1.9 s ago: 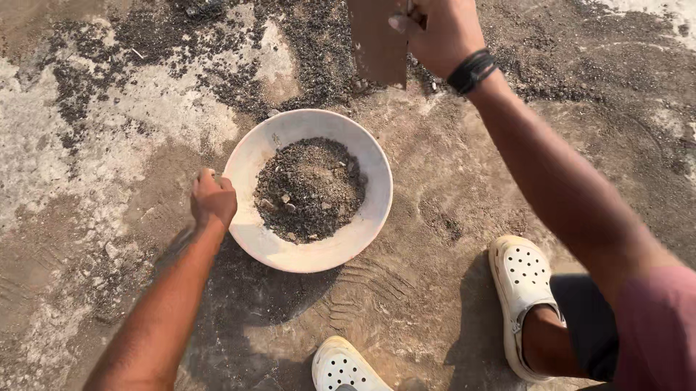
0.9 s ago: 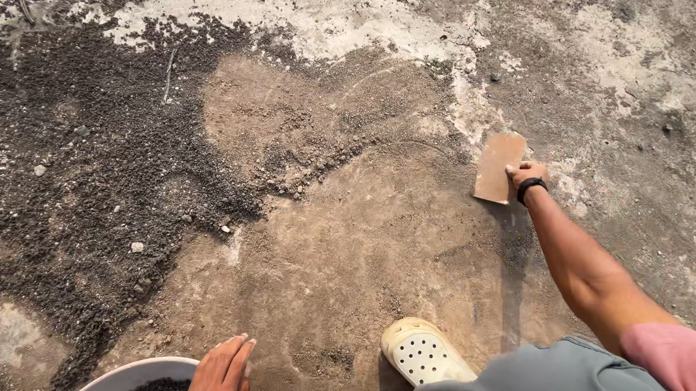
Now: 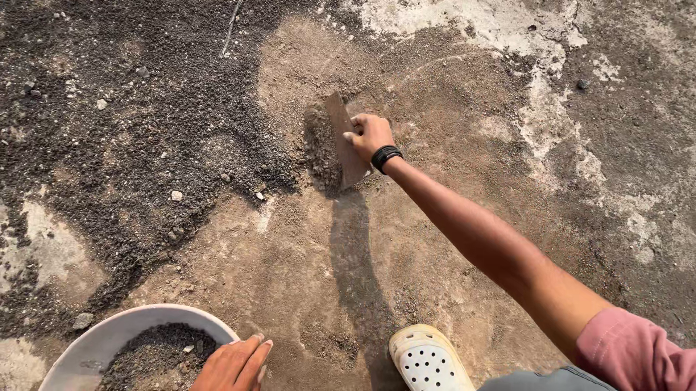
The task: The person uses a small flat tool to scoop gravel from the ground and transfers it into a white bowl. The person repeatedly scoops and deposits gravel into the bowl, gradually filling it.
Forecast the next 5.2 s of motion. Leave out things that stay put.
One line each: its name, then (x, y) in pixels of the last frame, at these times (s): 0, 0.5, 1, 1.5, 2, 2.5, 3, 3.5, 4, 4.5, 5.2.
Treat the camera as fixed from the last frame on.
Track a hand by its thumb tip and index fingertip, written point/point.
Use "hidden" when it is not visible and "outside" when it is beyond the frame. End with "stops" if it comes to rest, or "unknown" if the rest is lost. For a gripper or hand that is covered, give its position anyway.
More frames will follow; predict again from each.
white plastic bowl: (141, 358) (141, 358) (141, 358) (141, 358) (141, 358) (141, 358) (141, 358) (141, 358) (141, 358) (141, 358) (197, 374)
flat rusty metal scraper: (345, 139) (426, 179) (361, 186) (284, 153) (189, 260) (225, 232) (322, 168) (293, 180) (260, 149) (177, 237) (313, 179)
left hand: (263, 365)/(268, 339) (271, 357)/(274, 328) (321, 379)/(322, 347) (242, 369)/(243, 319) (9, 295)/(5, 275) (143, 195)/(146, 184) (174, 207)/(176, 203) (111, 276)/(115, 265) (94, 334)/(91, 327) (93, 272)/(66, 273) (130, 329)/(127, 310)
right hand: (352, 131)/(360, 123) (434, 177)/(444, 176) (365, 181)/(382, 186) (293, 144)/(288, 137) (207, 239)/(206, 236) (231, 225)/(240, 206) (325, 164)/(331, 155) (294, 175)/(305, 175) (259, 132)/(261, 128) (196, 218)/(191, 207) (324, 171)/(326, 166)

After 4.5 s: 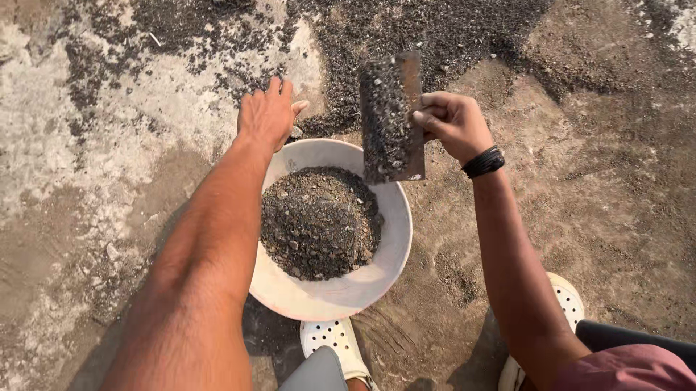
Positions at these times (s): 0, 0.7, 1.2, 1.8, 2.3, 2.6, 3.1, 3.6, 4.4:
white plastic bowl: (321, 229) (320, 230) (231, 256) (190, 267) stops
flat rusty metal scraper: (393, 117) (504, 144) (459, 158) (405, 97) (323, 134) (286, 178) (418, 191) (371, 182) (367, 82)
left hand: (300, 104)/(281, 93) (287, 164)/(289, 149) (160, 242)/(150, 234) (123, 223)/(119, 213) (138, 194)/(138, 192) (147, 178)/(139, 173) (287, 122)/(281, 122) (330, 120)/(333, 120) (252, 165)/(263, 152)
right hand: (420, 112)/(419, 100) (523, 144)/(525, 141) (473, 157)/(479, 158) (414, 87)/(417, 85) (343, 126)/(340, 122) (307, 169)/(307, 166) (435, 187)/(439, 187) (381, 180)/(389, 189) (375, 63)/(383, 73)

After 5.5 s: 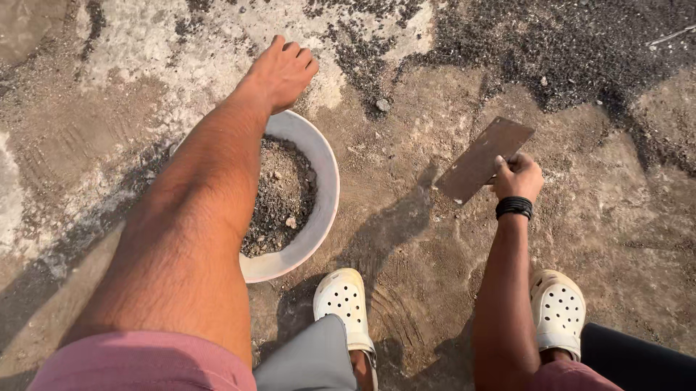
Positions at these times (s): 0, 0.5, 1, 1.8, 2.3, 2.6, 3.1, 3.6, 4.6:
flat rusty metal scraper: (484, 161) (452, 158) (375, 107) (385, 34) (367, 140) (502, 135) (594, 210) (681, 256) (538, 94)
left hand: (294, 76)/(305, 62) (313, 94)/(325, 88) (308, 92)/(316, 84) (281, 97)/(290, 92) (255, 102)/(270, 91) (290, 80)/(305, 80) (413, 182)/(426, 185) (421, 194)/(438, 204) (395, 187)/(408, 193)
right hand: (496, 156)/(498, 163) (463, 151)/(466, 160) (387, 100)/(388, 112) (401, 29)/(400, 35) (386, 147)/(385, 149) (522, 138)/(515, 145) (621, 223)/(623, 226) outside (560, 89)/(577, 78)

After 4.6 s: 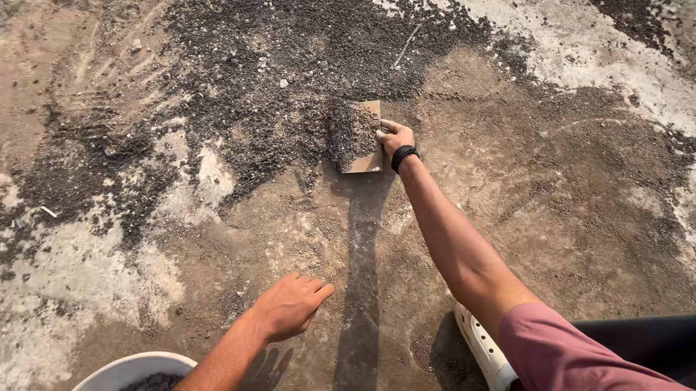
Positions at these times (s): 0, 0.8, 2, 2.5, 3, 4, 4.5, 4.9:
white plastic bowl: (139, 375) (139, 375) outside (305, 196) (553, 201) (581, 199) stops
flat rusty metal scraper: (359, 137) (186, 355) (383, 192) (639, 99) outside (481, 105) (514, 114) (384, 106)
left hand: (303, 306)/(319, 299) (127, 382)/(131, 375) outside (290, 257)/(293, 247) (509, 226)/(508, 241) (493, 254)/(476, 253) (498, 234)/(482, 230) (452, 236)/(444, 233)
right hand: (370, 124)/(375, 107) (208, 327)/(187, 302) (402, 191)/(407, 178) (695, 111)/outside outside (482, 104)/(485, 102) (519, 105)/(526, 102) (380, 95)/(379, 94)

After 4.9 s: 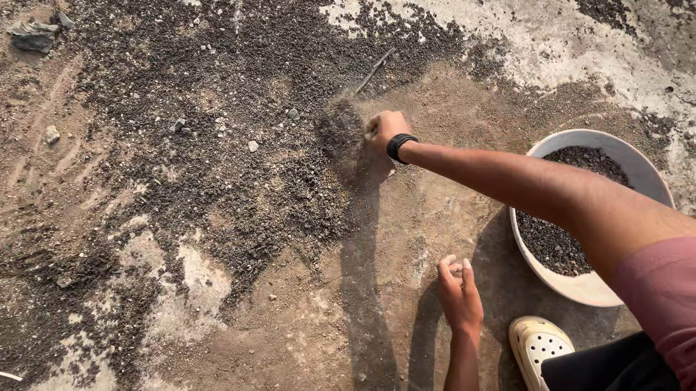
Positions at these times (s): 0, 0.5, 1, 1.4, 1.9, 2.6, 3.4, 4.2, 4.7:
white plastic bowl: (592, 217) (592, 217) (592, 217) (592, 217) (592, 217) (582, 223) (446, 143) stops
flat rusty metal scraper: (370, 141) (431, 200) (347, 201) (350, 172) (456, 210) (568, 162) (409, 156) (316, 258) (298, 208)
left hand: (467, 263)/(456, 257) (413, 269)/(421, 260) (261, 293)/(269, 277) (272, 301)/(277, 285) (419, 275)/(418, 266) (520, 262)/(516, 260) (338, 239)/(338, 233) (160, 340)/(168, 318) (144, 341)/(153, 314)
right hand: (363, 130)/(361, 129) (435, 194)/(442, 194) (351, 199)/(356, 203) (356, 169)/(358, 168) (472, 230)/(471, 226) (584, 192)/(584, 192) (426, 170)/(427, 170) (323, 257)/(328, 263) (300, 198)/(304, 201)

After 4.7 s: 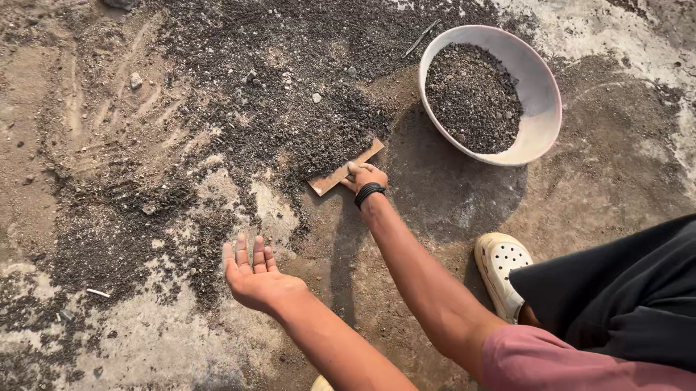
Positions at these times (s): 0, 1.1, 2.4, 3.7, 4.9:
flat rusty metal scraper: (344, 165) (375, 159) (329, 117) (319, 216) (395, 91)
left hand: (225, 261)/(226, 244) (317, 178)/(319, 172) (305, 212)/(305, 198) (281, 243)/(268, 229) (301, 203)/(293, 191)
right hand: (347, 156)/(350, 160) (392, 161)/(391, 163) (347, 111)/(346, 111) (326, 221)/(329, 227) (409, 102)/(405, 104)

